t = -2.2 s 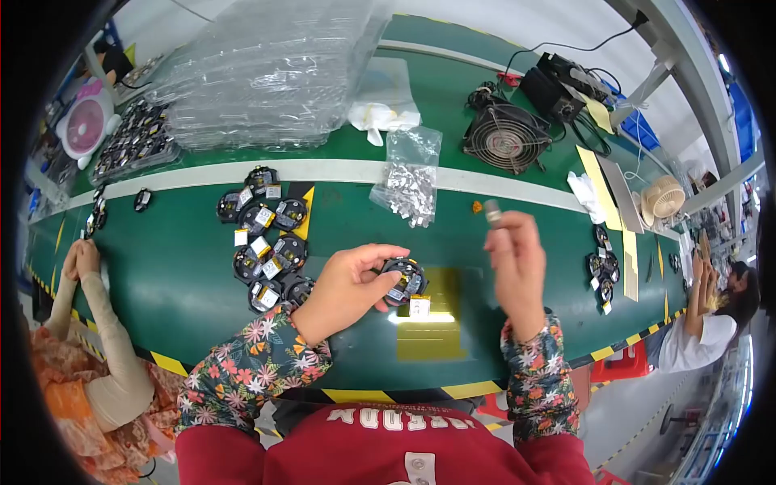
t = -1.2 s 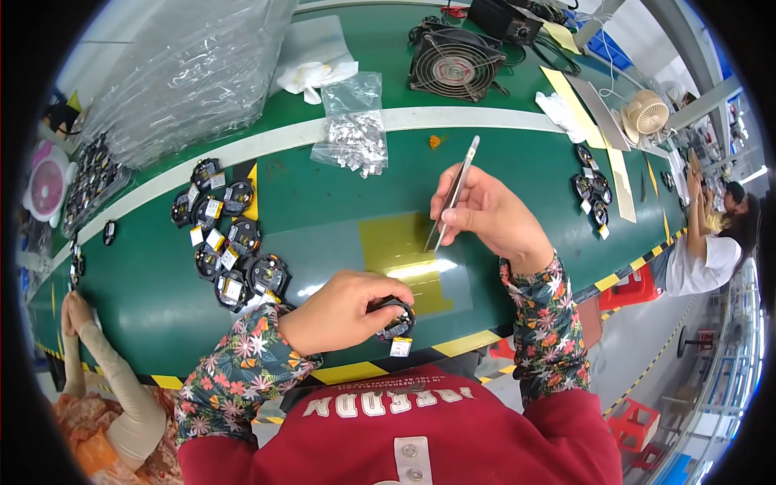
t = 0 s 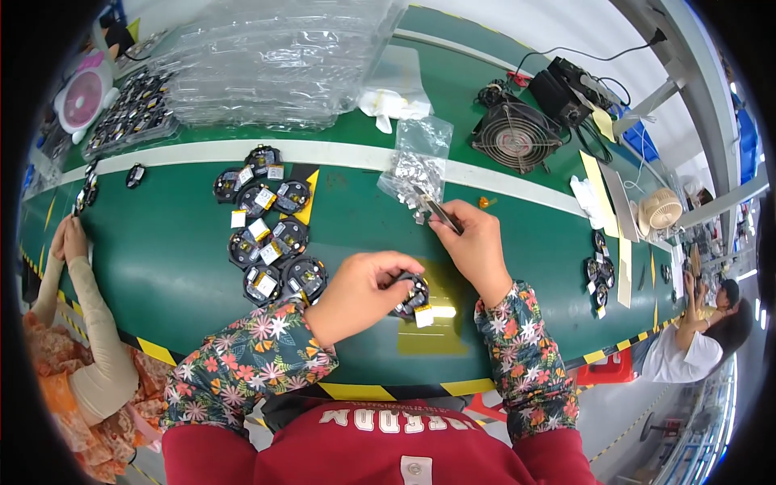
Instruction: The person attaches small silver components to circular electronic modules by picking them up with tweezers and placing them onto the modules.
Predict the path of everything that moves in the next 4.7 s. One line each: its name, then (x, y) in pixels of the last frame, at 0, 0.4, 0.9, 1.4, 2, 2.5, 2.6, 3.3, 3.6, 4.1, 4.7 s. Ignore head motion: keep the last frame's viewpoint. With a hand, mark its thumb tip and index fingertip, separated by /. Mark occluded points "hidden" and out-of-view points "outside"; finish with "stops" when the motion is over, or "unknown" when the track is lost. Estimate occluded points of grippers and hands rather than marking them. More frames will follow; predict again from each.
metal tweezers: (440, 213) (433, 262) (413, 273) (420, 254) (517, 284) (510, 311) (510, 311) (505, 302) (505, 303) (502, 303) (491, 258)
round black electronic module with battery: (410, 296) (405, 289) (402, 294) (404, 294) (414, 344) (424, 367) (424, 367) (424, 365) (423, 366) (424, 365) (420, 321)
left hand: (411, 288)/(425, 274) (409, 284)/(416, 267) (409, 283)/(415, 271) (397, 284)/(408, 272) (424, 336)/(434, 327) (437, 364)/(449, 355) (437, 365)/(450, 355) (437, 362)/(448, 354) (437, 363)/(448, 355) (438, 361)/(448, 354) (423, 314)/(438, 300)
right hand: (442, 222)/(446, 217) (431, 268)/(433, 262) (420, 281)/(426, 273) (417, 281)/(428, 270) (507, 288)/(494, 299) (499, 315)/(492, 321) (500, 315)/(493, 320) (495, 305)/(489, 311) (496, 305)/(490, 312) (491, 306)/(484, 311) (493, 250)/(479, 246)

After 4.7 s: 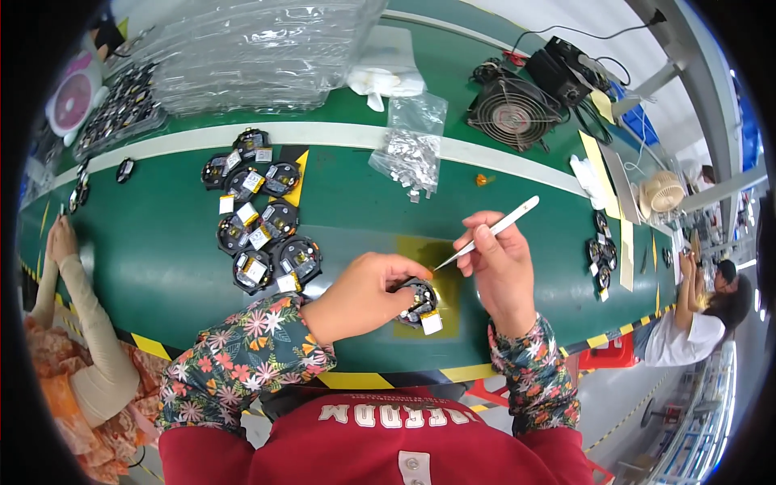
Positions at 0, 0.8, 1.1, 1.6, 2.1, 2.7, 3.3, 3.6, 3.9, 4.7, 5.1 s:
metal tweezers: (487, 233) (475, 239) (479, 240) (539, 269) (427, 310) (439, 292) (416, 298) (417, 297) (429, 283) (490, 209) (432, 227)
round black electronic module with battery: (416, 302) (414, 297) (415, 296) (414, 294) (405, 284) (407, 278) (401, 281) (405, 279) (408, 276) (578, 238) (578, 238)
round black electronic module with battery: (281, 178) (281, 178) (281, 178) (281, 178) (281, 178) (281, 178) (281, 178) (281, 178) (281, 178) (301, 159) (383, 222)
left hand: (418, 294)/(434, 279) (412, 290)/(430, 273) (418, 287)/(428, 273) (419, 280)/(430, 270) (414, 273)/(425, 263) (418, 271)/(431, 256) (416, 270)/(426, 255) (419, 272)/(430, 257) (417, 265)/(427, 251) (298, 158)/(297, 146) (381, 215)/(396, 190)
right hand: (489, 225)/(475, 221) (467, 236)/(455, 234) (469, 236)/(456, 234) (523, 254)/(514, 251) (440, 293)/(427, 272) (436, 289)/(437, 264) (436, 290)/(423, 268) (437, 290)/(427, 269) (437, 282)/(437, 266) (478, 202)/(494, 211) (416, 239)/(426, 232)

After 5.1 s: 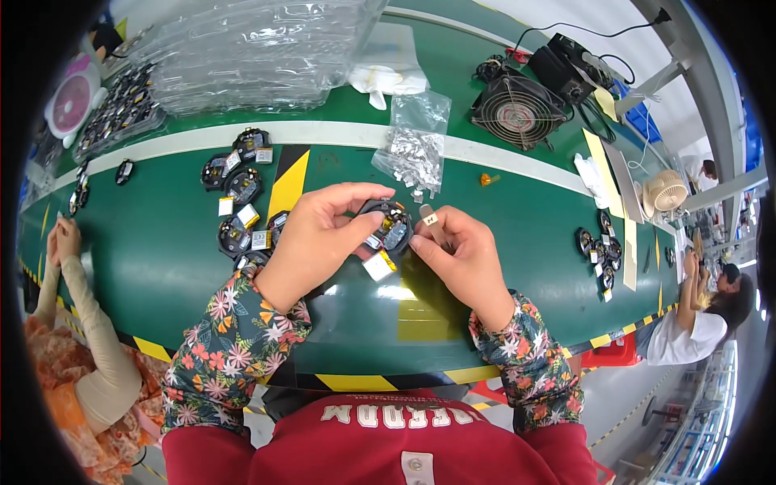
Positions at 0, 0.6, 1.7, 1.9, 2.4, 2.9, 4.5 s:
metal tweezers: (436, 230) (424, 194) (453, 199) (429, 237) (437, 222) (473, 198) (413, 247)
round black electronic module with battery: (387, 227) (380, 270) (410, 275) (402, 268) (401, 269) (400, 262) (397, 257)
left hand: (385, 220)/(400, 194) (390, 260)/(401, 252) (410, 268)/(420, 250) (405, 262)/(408, 241) (407, 259)/(405, 237) (402, 257)/(415, 228) (404, 254)/(413, 225)
right hand: (420, 243)/(431, 236) (425, 205)/(431, 191) (442, 209)/(450, 204) (414, 247)/(426, 245) (422, 251)/(427, 252) (456, 216)/(447, 217) (420, 248)/(420, 236)

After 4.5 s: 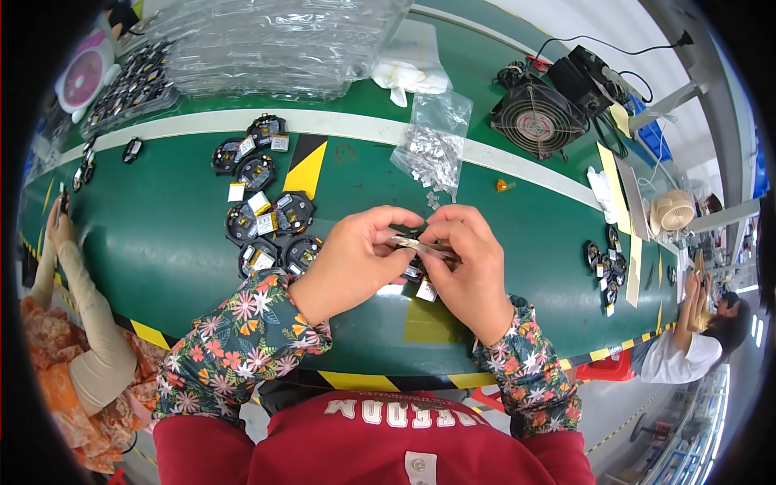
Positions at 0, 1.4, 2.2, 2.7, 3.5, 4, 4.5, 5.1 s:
metal tweezers: (427, 247) (438, 260) (423, 274) (415, 283) (481, 196) (457, 205) (466, 194) (456, 216)
round black electronic module with battery: (410, 257) (427, 252) (420, 261) (414, 270) stops
left hand: (417, 254)/(428, 226) (411, 264)/(435, 230) (425, 245)/(435, 235) (423, 246)/(427, 247) (418, 259)/(426, 248) (417, 253)/(425, 240) (419, 264)/(428, 252) (418, 262)/(432, 243)
right hand: (434, 250)/(435, 237) (450, 251)/(449, 239) (455, 257)/(446, 248) (438, 268)/(437, 254) (472, 206)/(476, 209) (452, 225)/(452, 225) (463, 204)/(471, 200) (454, 231)/(457, 228)

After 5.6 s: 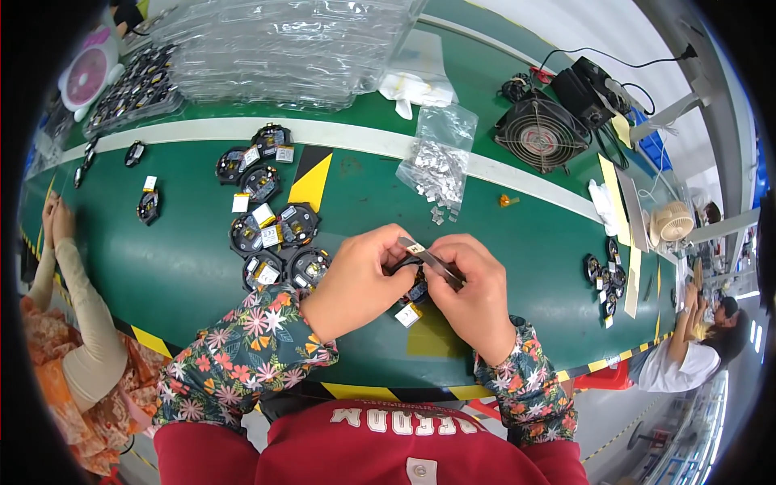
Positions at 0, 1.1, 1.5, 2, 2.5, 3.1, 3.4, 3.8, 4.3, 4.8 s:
metal tweezers: (433, 263) (435, 261) (414, 269) (437, 233) (538, 242) (528, 246) (526, 245) (523, 239) (528, 234) (517, 249)
round black electronic module with battery: (410, 279) (415, 279) (416, 281) (425, 284) (426, 310) (452, 316) (451, 316) (453, 315) (455, 315) (451, 299)
left hand: (417, 269)/(421, 258) (416, 271)/(421, 259) (418, 268)/(423, 256) (416, 273)/(431, 253) (424, 298)/(438, 285) (454, 307)/(464, 296) (451, 307)/(462, 294) (455, 305)/(463, 293) (453, 304)/(462, 290) (448, 290)/(461, 276)
right hand: (438, 267)/(442, 260) (434, 273)/(442, 265) (442, 274)/(442, 268) (438, 271)/(445, 252) (536, 239)/(524, 245) (519, 248)/(522, 237) (518, 245)/(521, 237) (513, 241)/(515, 235) (525, 231)/(524, 225) (514, 246)/(516, 235)

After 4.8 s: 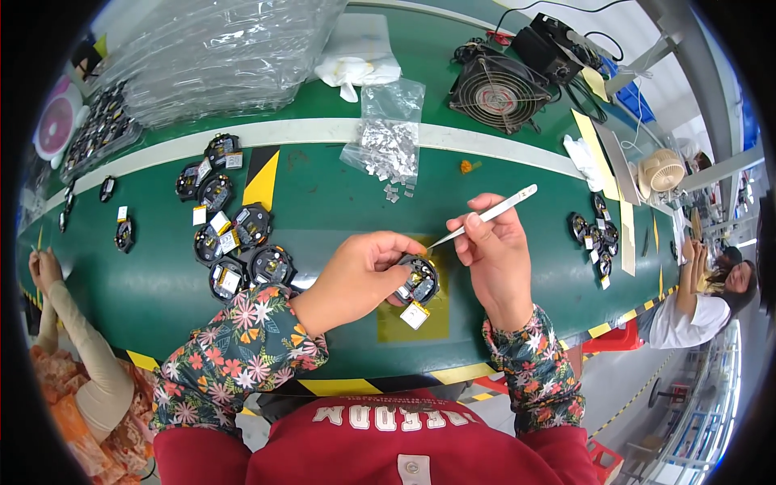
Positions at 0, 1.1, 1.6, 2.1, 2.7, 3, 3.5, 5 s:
metal tweezers: (484, 217) (478, 222) (536, 235) (424, 295) (435, 277) (472, 231) (486, 211) (435, 187)
round black electronic module with battery: (415, 280) (415, 277) (405, 283) (401, 275) (399, 272) (447, 257) (568, 240) (568, 240)
round black electronic module with battery: (252, 224) (252, 224) (252, 224) (252, 224) (252, 224) (252, 224) (268, 223) (393, 294)
left hand: (415, 271)/(430, 255) (418, 262)/(429, 252) (418, 270)/(427, 263) (407, 268)/(423, 256) (412, 264)/(426, 248) (370, 226)/(380, 195) (270, 206)/(268, 192) (398, 284)/(407, 271)
right hand: (479, 214)/(480, 203) (464, 225)/(468, 212) (517, 231)/(522, 214) (456, 280)/(425, 263) (437, 278)/(428, 260) (484, 242)/(478, 228) (488, 220)/(491, 216) (434, 197)/(438, 190)

